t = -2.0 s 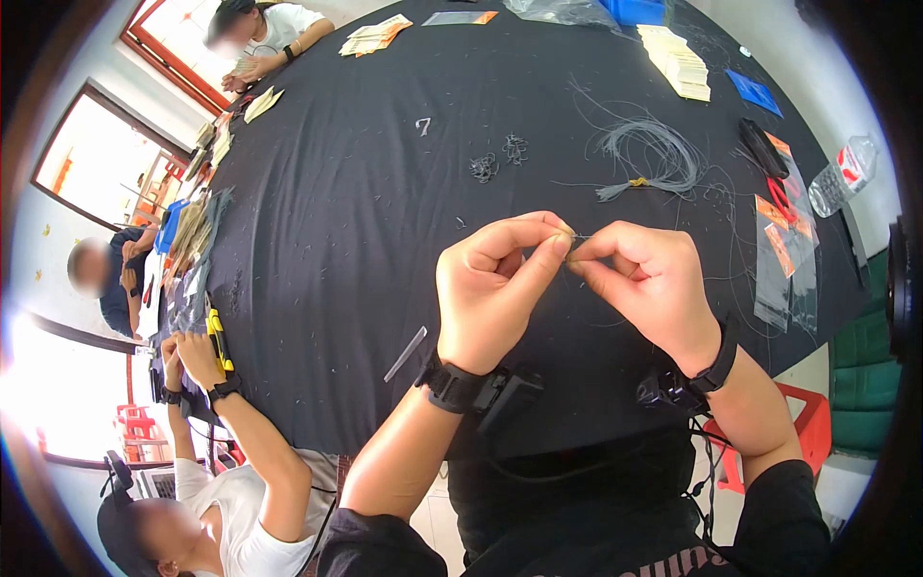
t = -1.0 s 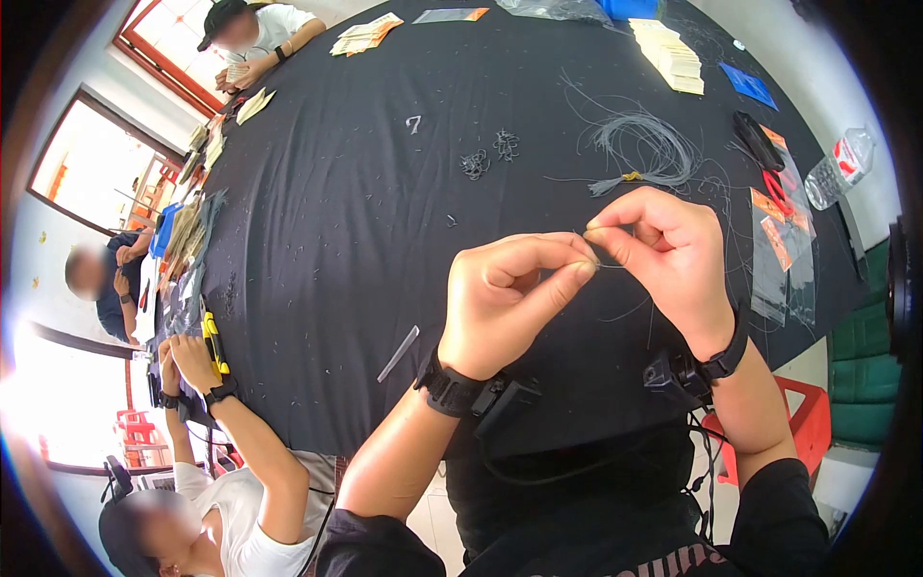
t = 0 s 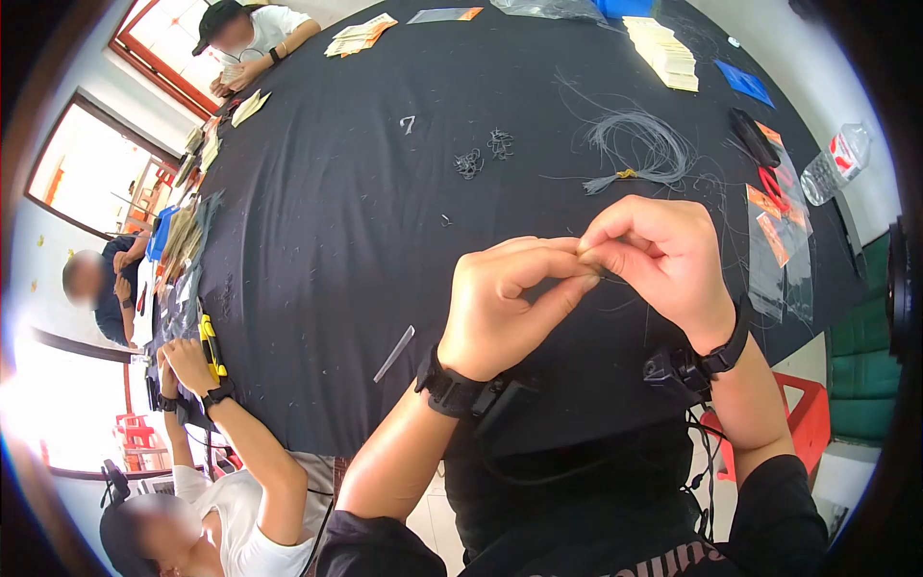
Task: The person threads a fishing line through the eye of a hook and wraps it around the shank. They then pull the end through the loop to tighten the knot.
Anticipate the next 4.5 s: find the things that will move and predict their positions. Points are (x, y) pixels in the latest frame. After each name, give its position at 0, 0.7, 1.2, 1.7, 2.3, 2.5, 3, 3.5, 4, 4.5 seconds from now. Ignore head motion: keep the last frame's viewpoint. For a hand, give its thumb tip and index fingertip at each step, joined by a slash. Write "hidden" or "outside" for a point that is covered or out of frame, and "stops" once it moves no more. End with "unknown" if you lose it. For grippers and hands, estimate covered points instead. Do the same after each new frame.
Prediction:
thin gray fishing line: (606, 274) (591, 255) (564, 255) (512, 260) (500, 247) (547, 213) (575, 240) (580, 248) (581, 247) (588, 242)
small dark fishing hook: (594, 268) (578, 254) (561, 239) (503, 196) (486, 190) (536, 208) (569, 236) (576, 245) stops
left hand: (581, 280)/(583, 266) (566, 262)/(566, 251) (545, 242)/(544, 232) (482, 210)/(491, 208) (463, 205)/(474, 198) (507, 218)/(518, 218) (557, 241)/(561, 242) (564, 249)/(565, 247) (563, 247)/(562, 248) (559, 244)/(555, 248)
right hand: (589, 248)/(593, 241) (592, 235)/(597, 226) (570, 254)/(577, 248) (533, 308)/(543, 298) (547, 288)/(525, 292) (568, 239)/(572, 218) (579, 239)/(590, 236) (587, 248)/(596, 243) (588, 245)/(598, 241) (597, 225)/(606, 228)

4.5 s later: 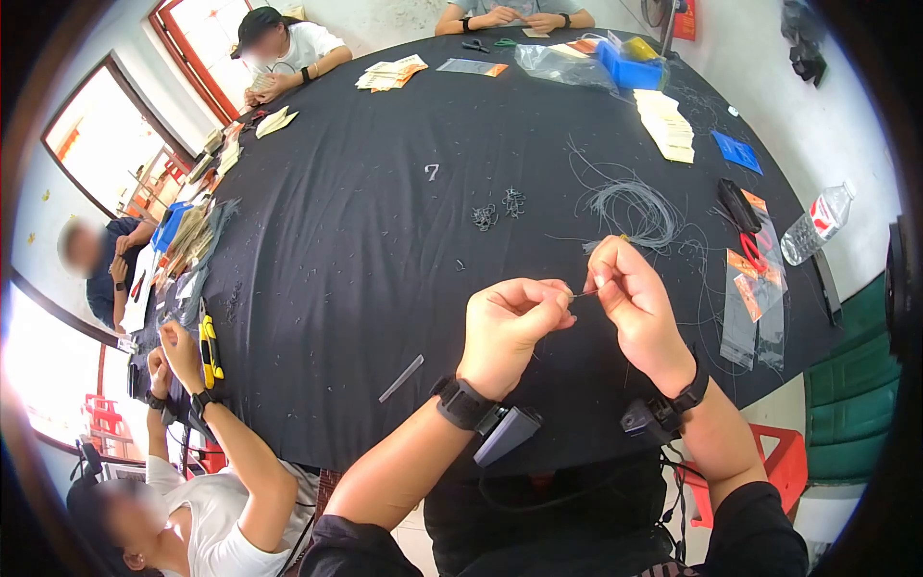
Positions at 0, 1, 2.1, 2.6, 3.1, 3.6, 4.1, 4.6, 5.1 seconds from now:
thin gray fishing line: (586, 294) (637, 258) (620, 299) (599, 304) (602, 308) (604, 312) (602, 316) stops
left hand: (562, 294)/(558, 298) (541, 282)/(545, 289) (550, 293)/(550, 293) (554, 297)/(554, 293) (559, 297)/(559, 292) (565, 301)/(565, 295) (567, 304)/(568, 295) (575, 304)/(572, 297) (574, 308)/(569, 297)
right hand: (593, 282)/(601, 284) (767, 205)/(763, 203) (621, 264)/(594, 254) (621, 279)/(589, 282) (606, 276)/(591, 274) (603, 270)/(594, 278) (589, 291)/(591, 292) (588, 296)/(594, 300) (588, 296)/(595, 299)

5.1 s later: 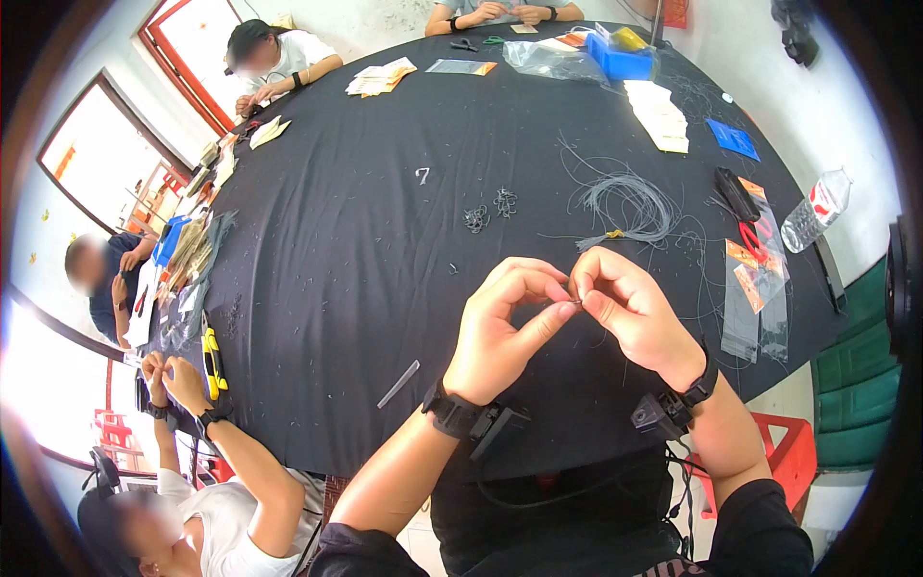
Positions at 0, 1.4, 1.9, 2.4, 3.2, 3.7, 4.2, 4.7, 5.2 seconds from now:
thin gray fishing line: (597, 320) (609, 337) (601, 341) (602, 350) (616, 361) (615, 366) (615, 363) (613, 349) (605, 346)
small dark fishing hook: (577, 301) (580, 301) (578, 307) (570, 319) (573, 329) (570, 334) (568, 311) (567, 303) (571, 300)
left hand: (565, 309)/(559, 298) (565, 312)/(554, 285) (567, 314)/(555, 306) (557, 308)/(546, 308) (558, 316)/(554, 318) (554, 316)/(554, 323) (561, 312)/(552, 310) (550, 303)/(544, 299) (552, 303)/(548, 298)
right hand: (578, 296)/(585, 299) (579, 294)/(585, 295) (579, 293)/(581, 302) (576, 312)/(575, 314) (577, 317)/(574, 337) (576, 324)/(565, 341) (578, 311)/(569, 332) (586, 292)/(583, 310) (580, 296)/(569, 299)

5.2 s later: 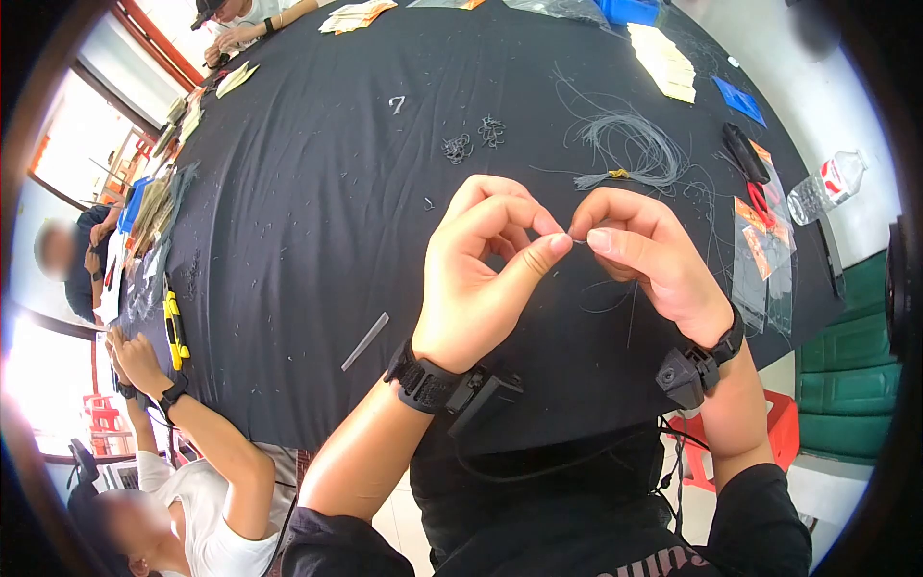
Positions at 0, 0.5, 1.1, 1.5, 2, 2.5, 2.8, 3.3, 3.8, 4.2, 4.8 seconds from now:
small dark fishing hook: (578, 241) (579, 248) (579, 253) (581, 251) (581, 253) (577, 252) (576, 250) (567, 256) (564, 258) (590, 232) (577, 239)
left hand: (553, 244)/(549, 237) (555, 248)/(548, 246) (557, 250)/(547, 246) (555, 249)/(551, 242) (557, 253)/(551, 241) (560, 251)/(552, 244) (554, 249)/(543, 239) (548, 247)/(546, 250) (548, 247)/(544, 254) (529, 223)/(522, 226) (561, 257)/(548, 233)
right hand: (592, 235)/(575, 240) (591, 249)/(577, 249) (590, 251)/(586, 259) (593, 248)/(590, 262) (593, 248)/(591, 258) (591, 250)/(589, 259) (590, 250)/(586, 254) (578, 255)/(577, 262) (580, 255)/(575, 259) (609, 226)/(598, 226) (593, 235)/(581, 238)

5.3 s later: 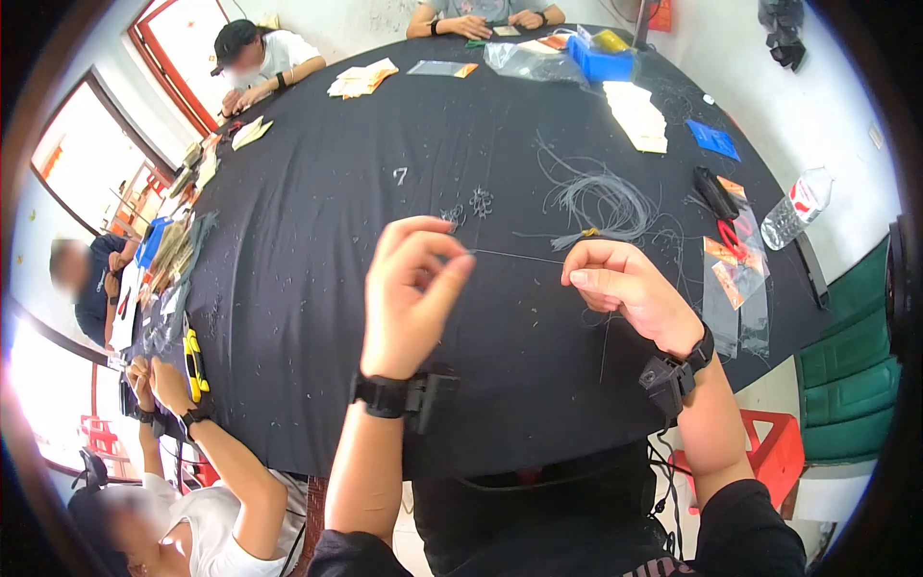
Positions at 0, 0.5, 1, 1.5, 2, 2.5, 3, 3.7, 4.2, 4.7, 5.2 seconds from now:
thin gray fishing line: (541, 260) (379, 266) (372, 269) stops
thin gray fishing line: hidden hidden (630, 213) (649, 201) (690, 176) (586, 359) (526, 431) (528, 439) (527, 439) (516, 407) (519, 403)
small dark fishing hook: hidden hidden hidden hidden hidden hidden hidden hidden (478, 211) (490, 244) (513, 263)
left hand: (463, 262)/(458, 259) (288, 346)/(285, 346) (554, 299)/(550, 240) unknown
right hand: (577, 277)/(568, 282) (652, 208)/(651, 210) (642, 211)/(648, 210) (657, 187)/(659, 199) (749, 120)/(741, 125) (587, 384)/(609, 369) (545, 340)/(573, 327) (481, 215)/(489, 208) (483, 212)/(491, 206) (488, 242)/(493, 249) (518, 265)/(517, 271)

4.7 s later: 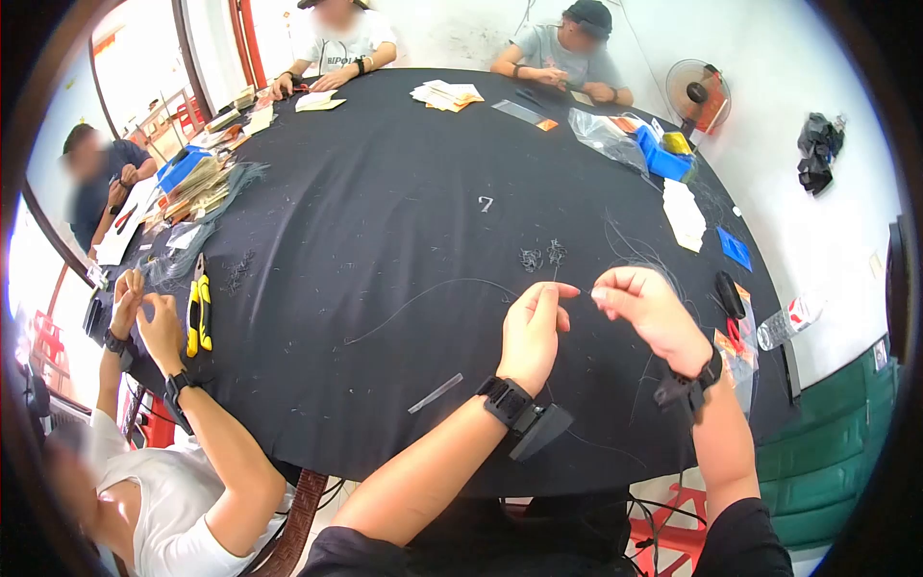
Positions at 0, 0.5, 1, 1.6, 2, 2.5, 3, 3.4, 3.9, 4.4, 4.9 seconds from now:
small dark fishing hook: (593, 294) (598, 314) (608, 318) (614, 330) (619, 333) (617, 334) (618, 330) (618, 332) (623, 348) (619, 331) (622, 331)
left hand: (552, 286)/(574, 293) (592, 317)/(594, 331) (598, 324)/(599, 346) (607, 341)/(602, 365) (607, 340)/(604, 365) (614, 335)/(615, 359) (611, 321)/(615, 326) (612, 331)/(613, 337) (616, 337)/(619, 344) (612, 333)/(612, 341) (613, 328)/(616, 341)
right hand: (594, 292)/(591, 299) (604, 317)/(597, 321) (614, 320)/(609, 320) (621, 326)/(614, 327) (628, 328)/(620, 328) (624, 330)/(618, 333) (627, 328)/(622, 331) (626, 326)/(624, 330) (636, 324)/(637, 336) (628, 331)/(619, 328) (629, 331)/(629, 332)

